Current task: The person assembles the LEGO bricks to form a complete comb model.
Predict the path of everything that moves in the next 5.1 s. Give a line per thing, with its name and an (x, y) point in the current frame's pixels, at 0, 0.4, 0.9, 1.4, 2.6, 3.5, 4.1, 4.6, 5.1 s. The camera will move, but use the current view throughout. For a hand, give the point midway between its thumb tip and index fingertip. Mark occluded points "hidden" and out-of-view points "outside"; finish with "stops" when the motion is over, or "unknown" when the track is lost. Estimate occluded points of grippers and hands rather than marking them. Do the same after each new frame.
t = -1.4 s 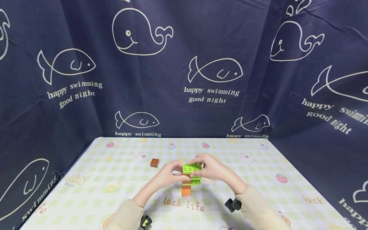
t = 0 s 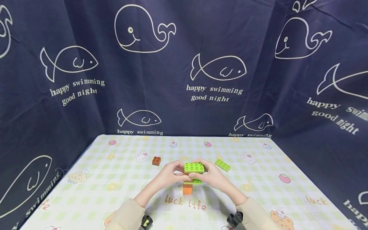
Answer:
left hand: (192, 175) (192, 175) (192, 175) (190, 172) (176, 158) (170, 154) (164, 158) (161, 162) (160, 163)

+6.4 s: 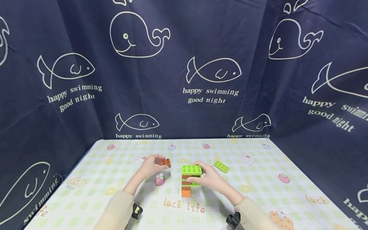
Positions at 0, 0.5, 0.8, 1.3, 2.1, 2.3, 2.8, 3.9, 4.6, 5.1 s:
brown square LEGO brick: (166, 163) (173, 159) (175, 157) (181, 158) (185, 164) stops
left hand: (170, 163) (177, 160) (180, 158) (185, 158) (190, 165) stops

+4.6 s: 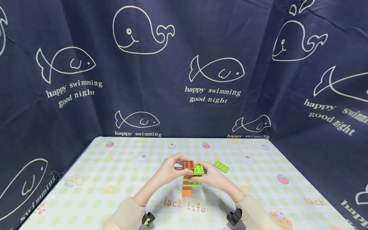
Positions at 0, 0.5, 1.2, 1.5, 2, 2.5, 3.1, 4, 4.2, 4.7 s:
right hand: (193, 175) (193, 175) (200, 174) (205, 172) (211, 166) (217, 163) (221, 163) (225, 162) (226, 164) (227, 166)

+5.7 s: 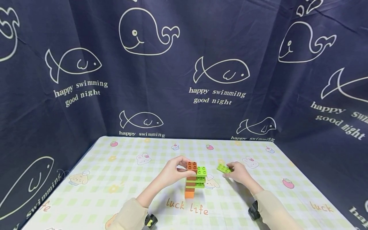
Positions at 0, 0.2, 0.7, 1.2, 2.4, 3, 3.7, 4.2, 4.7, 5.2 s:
lime green flat LEGO plate: (224, 169) (224, 169) (224, 169) (225, 168) (221, 159) (216, 156) (206, 159) (201, 161) (198, 164) (198, 164)
right hand: (229, 171) (228, 172) (229, 172) (230, 170) (225, 159) (219, 157) (208, 159) (203, 162) (200, 165) (200, 165)

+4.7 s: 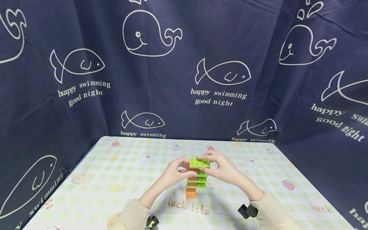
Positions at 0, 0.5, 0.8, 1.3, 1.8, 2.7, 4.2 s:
lime green flat LEGO plate: (200, 174) (199, 175) (199, 175) (200, 175) (200, 175) (200, 176) (198, 165)
brown square LEGO brick: (194, 169) (194, 170) (194, 170) (193, 170) (193, 170) (194, 171) (193, 161)
lime green flat LEGO plate: (200, 164) (199, 164) (199, 164) (199, 165) (199, 165) (199, 165) (197, 156)
left hand: (198, 171) (198, 171) (198, 171) (197, 171) (197, 171) (197, 171) (194, 160)
right hand: (202, 165) (202, 165) (201, 165) (201, 166) (201, 166) (202, 165) (206, 157)

